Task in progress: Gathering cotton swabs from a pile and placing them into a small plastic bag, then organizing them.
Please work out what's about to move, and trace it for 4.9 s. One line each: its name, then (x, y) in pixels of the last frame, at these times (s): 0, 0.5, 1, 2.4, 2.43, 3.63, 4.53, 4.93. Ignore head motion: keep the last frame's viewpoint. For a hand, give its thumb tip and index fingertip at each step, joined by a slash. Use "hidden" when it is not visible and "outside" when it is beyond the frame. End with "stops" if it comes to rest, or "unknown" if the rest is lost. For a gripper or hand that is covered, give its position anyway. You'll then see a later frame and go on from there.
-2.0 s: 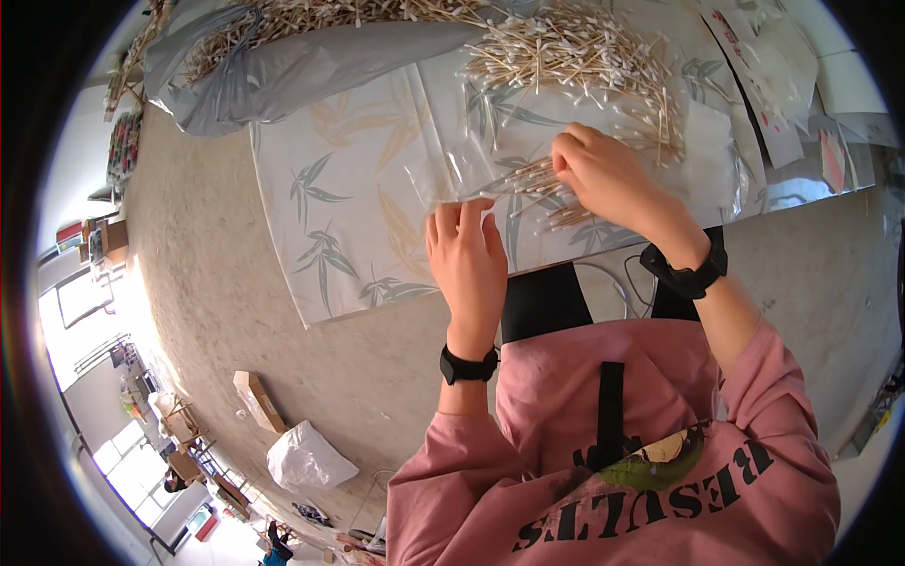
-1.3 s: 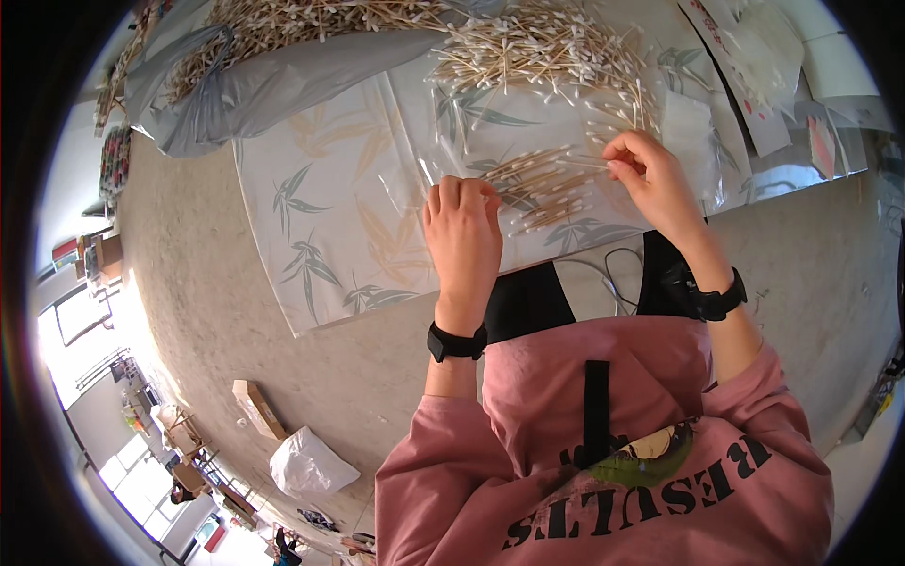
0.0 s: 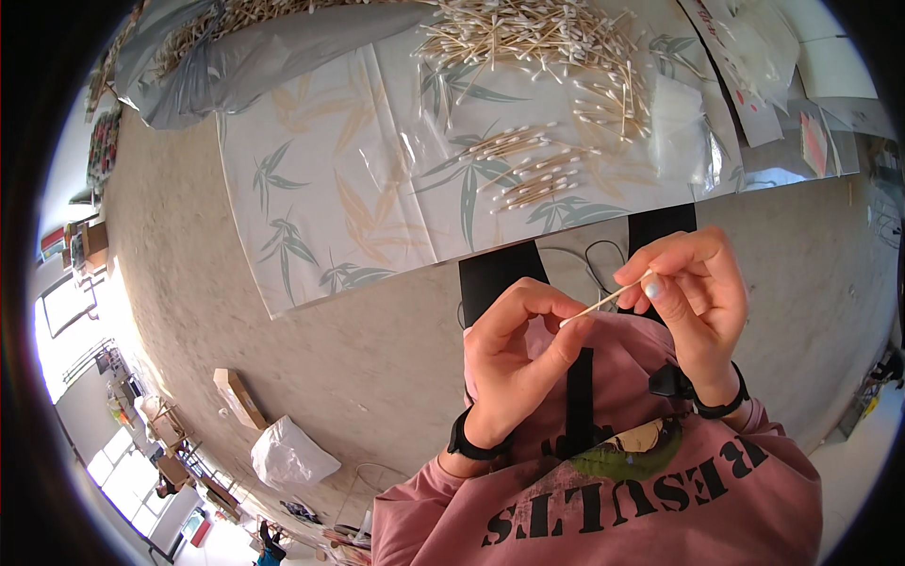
pair of cotton swabs: (618, 291) (602, 298) (573, 307) (695, 75) (694, 73) (686, 66) stops
left hand: (581, 323)/(571, 309) (578, 322)/(566, 312) (579, 324)/(568, 312) (507, 196)/(490, 191) (489, 191)/(476, 183) (509, 190)/(501, 140) (452, 162)/(446, 135) (458, 163)/(454, 131)
right hand: (653, 283)/(658, 265) (645, 282)/(651, 267) (609, 300)/(614, 291) (705, 90)/(703, 78) (706, 91)/(703, 78) (598, 142)/(584, 132) (611, 121)/(590, 101) (604, 128)/(577, 104)

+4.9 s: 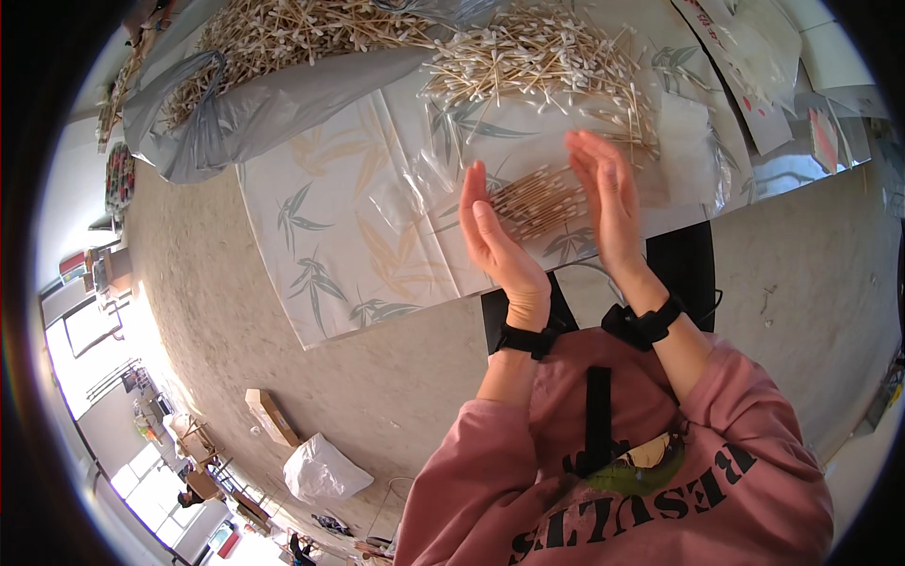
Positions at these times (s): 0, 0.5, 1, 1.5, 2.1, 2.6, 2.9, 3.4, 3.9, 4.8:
left hand: (472, 204)/(467, 170) (477, 194)/(476, 160) (558, 203)/(504, 160) (596, 234)/(530, 172) (591, 235)/(529, 174) unknown
right hand: (611, 158)/(584, 132) (601, 144)/(563, 125) (631, 151)/(586, 131) (612, 178)/(591, 155) (600, 190)/(589, 177) (601, 191)/(589, 180) (594, 195)/(586, 185) (572, 206)/(577, 201) (575, 211)/(581, 206) (575, 231)/(585, 196)

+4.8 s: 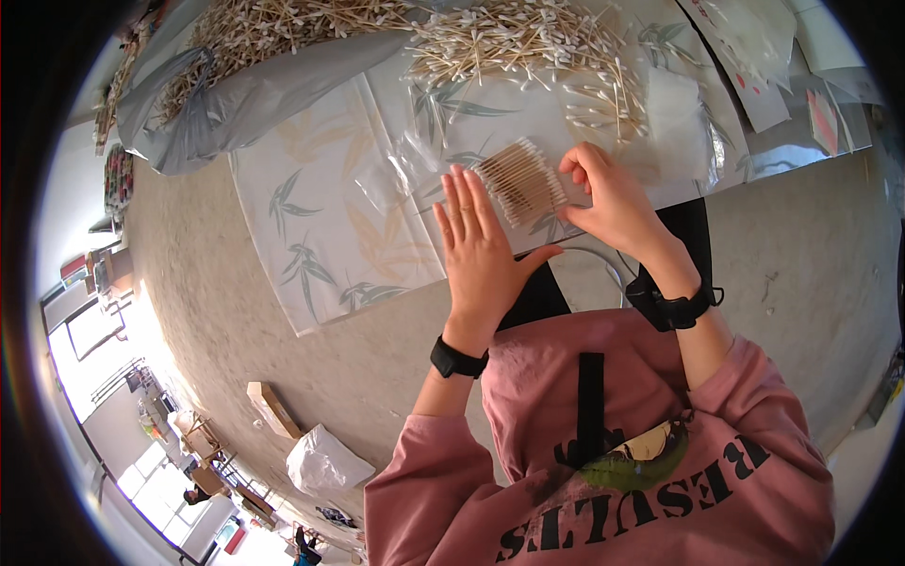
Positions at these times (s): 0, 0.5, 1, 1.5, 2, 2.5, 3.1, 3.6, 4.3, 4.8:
left hand: (557, 248)/(469, 171) (443, 182)/(435, 149) (439, 174)/(441, 137) (577, 214)/(508, 146) (575, 210)/(513, 145) stops
right hand: (564, 210)/(572, 173) (575, 134)/(555, 117) (572, 110)/(533, 100) (589, 159)/(575, 140) (581, 183)/(578, 195) (581, 183)/(577, 195) (580, 175)/(574, 185) (581, 173)/(572, 179) (581, 173)/(564, 171) (579, 171)/(559, 166)

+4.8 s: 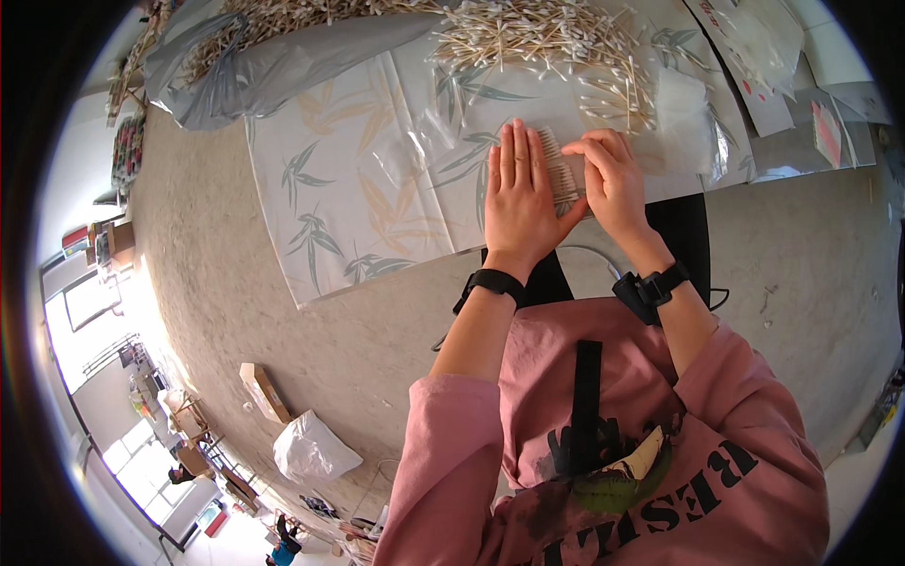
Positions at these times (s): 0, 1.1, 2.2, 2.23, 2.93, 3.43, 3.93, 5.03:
bundle of wooden cotton swabs: (542, 168) (551, 170) (505, 179) (505, 179) (497, 180) (506, 186) stops
small clear plastic bag: (414, 147) (414, 147) (414, 147) (414, 147) (414, 147) (428, 145) (455, 209) (405, 220)
small bunch of cotton swabs: hidden (559, 131) (539, 100) stops
left hand: (584, 197)/(531, 131) (587, 197)/(533, 132) (448, 170)/(460, 138) (453, 168)/(464, 136) (449, 164)/(463, 132) (449, 162)/(414, 101) (468, 224)/(448, 167) (426, 239)/(391, 196)
right hand: (589, 161)/(571, 153) (566, 150)/(557, 145) (514, 155)/(495, 116) (511, 156)/(494, 117) (496, 157)/(485, 117) (507, 157)/(488, 117) (508, 155)/(489, 117) (509, 144)/(491, 105)

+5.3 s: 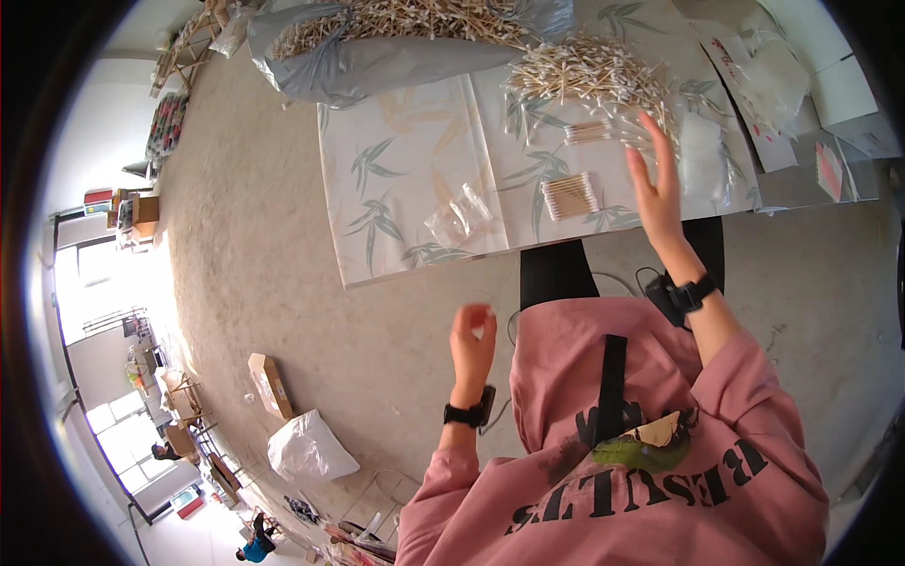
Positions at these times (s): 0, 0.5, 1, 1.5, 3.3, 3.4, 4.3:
left hand: (491, 319)/(487, 310) (515, 388)/(517, 381) (495, 386)/(492, 377) (498, 340)/(457, 313) (594, 336)/(592, 333) (593, 335)/(591, 332) (588, 377)/(581, 372)
right hand: (625, 152)/(639, 119) (698, 243)/(692, 234) (730, 254)/(728, 241) (698, 225)/(715, 194) (740, 207)/(754, 198) (739, 207)/(753, 197) (621, 383)/(639, 366)

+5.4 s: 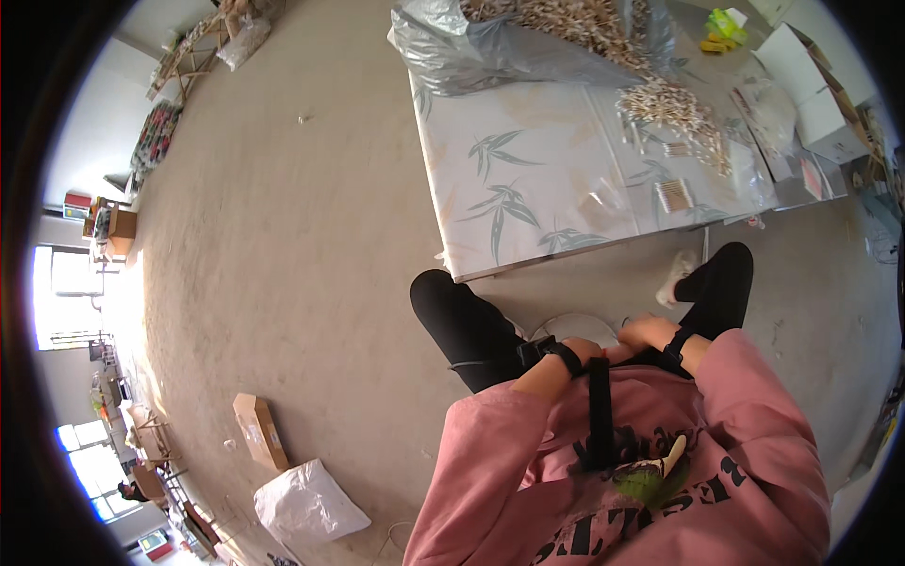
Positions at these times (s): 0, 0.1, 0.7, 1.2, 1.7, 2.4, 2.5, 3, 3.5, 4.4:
small clear plastic bag: (604, 201) (604, 201) (604, 201) (597, 190) (601, 191) (594, 188) (594, 187) (601, 188) (474, 274) (497, 278)
left hand: (600, 361)/(592, 361) (597, 360)/(591, 358) (600, 381)/(594, 386) (570, 364)/(565, 368) (422, 293)/(429, 289) (347, 267)/(339, 247) (408, 318)/(405, 297) (521, 363)/(517, 354) (558, 282)/(549, 292) (527, 287)/(527, 293)
right hand: (626, 347)/(627, 341) (613, 339)/(614, 329) (619, 216)/(629, 206) (616, 220)/(627, 214) (622, 206)/(633, 206) (617, 205)/(627, 204) (616, 205)/(627, 204) (625, 207)/(636, 210) (558, 294)/(565, 287) (537, 293)/(529, 282)

